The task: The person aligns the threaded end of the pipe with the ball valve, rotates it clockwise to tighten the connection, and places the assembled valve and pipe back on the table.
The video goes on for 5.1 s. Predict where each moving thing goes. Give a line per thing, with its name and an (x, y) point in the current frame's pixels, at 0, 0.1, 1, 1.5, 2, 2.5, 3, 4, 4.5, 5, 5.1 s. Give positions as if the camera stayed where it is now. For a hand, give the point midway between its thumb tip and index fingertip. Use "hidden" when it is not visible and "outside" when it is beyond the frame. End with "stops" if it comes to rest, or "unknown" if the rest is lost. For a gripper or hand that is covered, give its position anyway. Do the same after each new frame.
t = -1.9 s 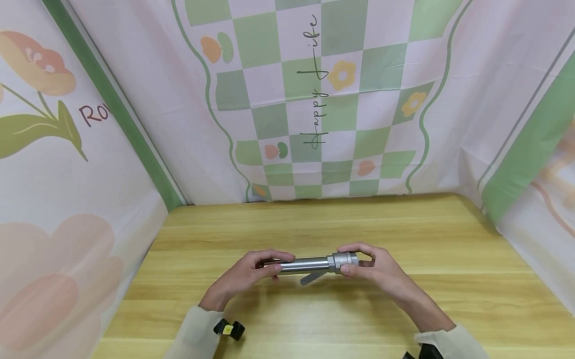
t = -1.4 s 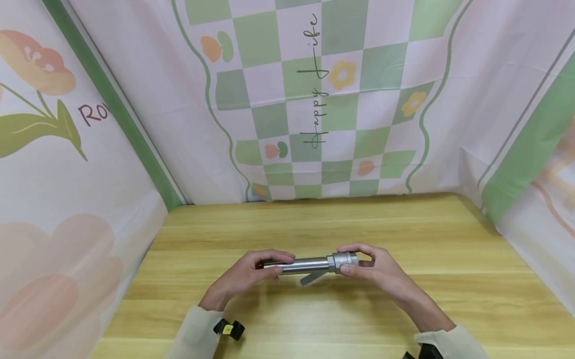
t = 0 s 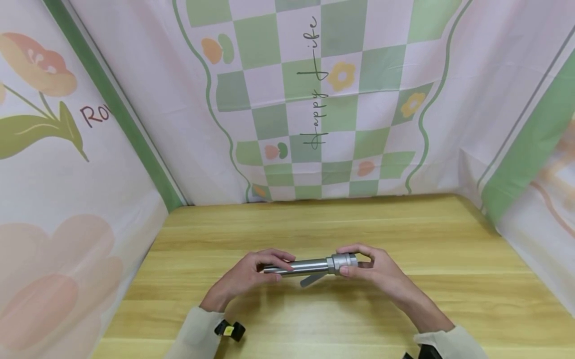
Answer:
left hand: (300, 274) (300, 275) (302, 267) (302, 267) (302, 267) (300, 261) (301, 262) stops

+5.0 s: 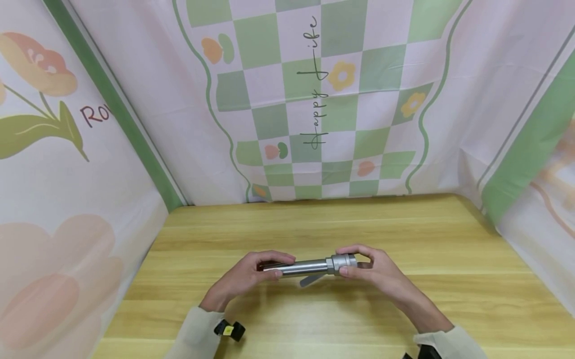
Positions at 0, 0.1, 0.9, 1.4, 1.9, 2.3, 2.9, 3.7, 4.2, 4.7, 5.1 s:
silver steel pipe: (296, 268) (296, 268) (296, 269) (296, 269) (296, 269) (296, 268) (296, 269) (295, 267) (298, 263) (300, 255) (306, 251)
metal ball valve with lever handle: (341, 263) (340, 263) (340, 264) (340, 264) (340, 263) (340, 263) (340, 264) (340, 262) (340, 259) (341, 251) (347, 249)
left hand: (301, 267) (300, 266) (301, 266) (301, 266) (301, 262) (301, 264) (301, 266) (302, 266) (303, 263) (305, 257) (312, 253)
right hand: (351, 262) (350, 261) (350, 262) (350, 262) (350, 262) (350, 262) (351, 262) (349, 261) (349, 257) (349, 251) (356, 250)

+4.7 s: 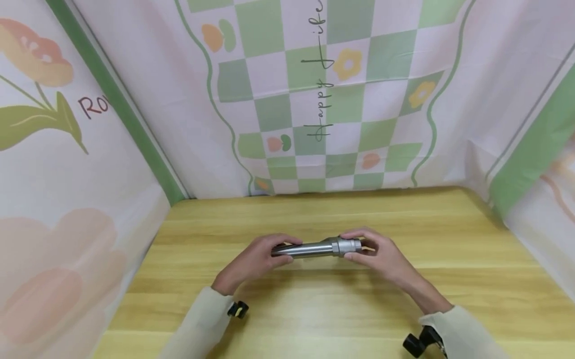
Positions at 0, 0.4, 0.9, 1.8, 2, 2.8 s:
silver steel pipe: (304, 250) (310, 246) (325, 237) (341, 223) (342, 223) (343, 228)
metal ball valve with lever handle: (346, 246) (352, 244) (363, 239) (373, 228) (375, 228) (374, 233)
left hand: (309, 252) (316, 248) (328, 239) (341, 223) stops
right hand: (355, 246) (361, 245) (369, 242) (378, 229) (379, 228) (380, 232)

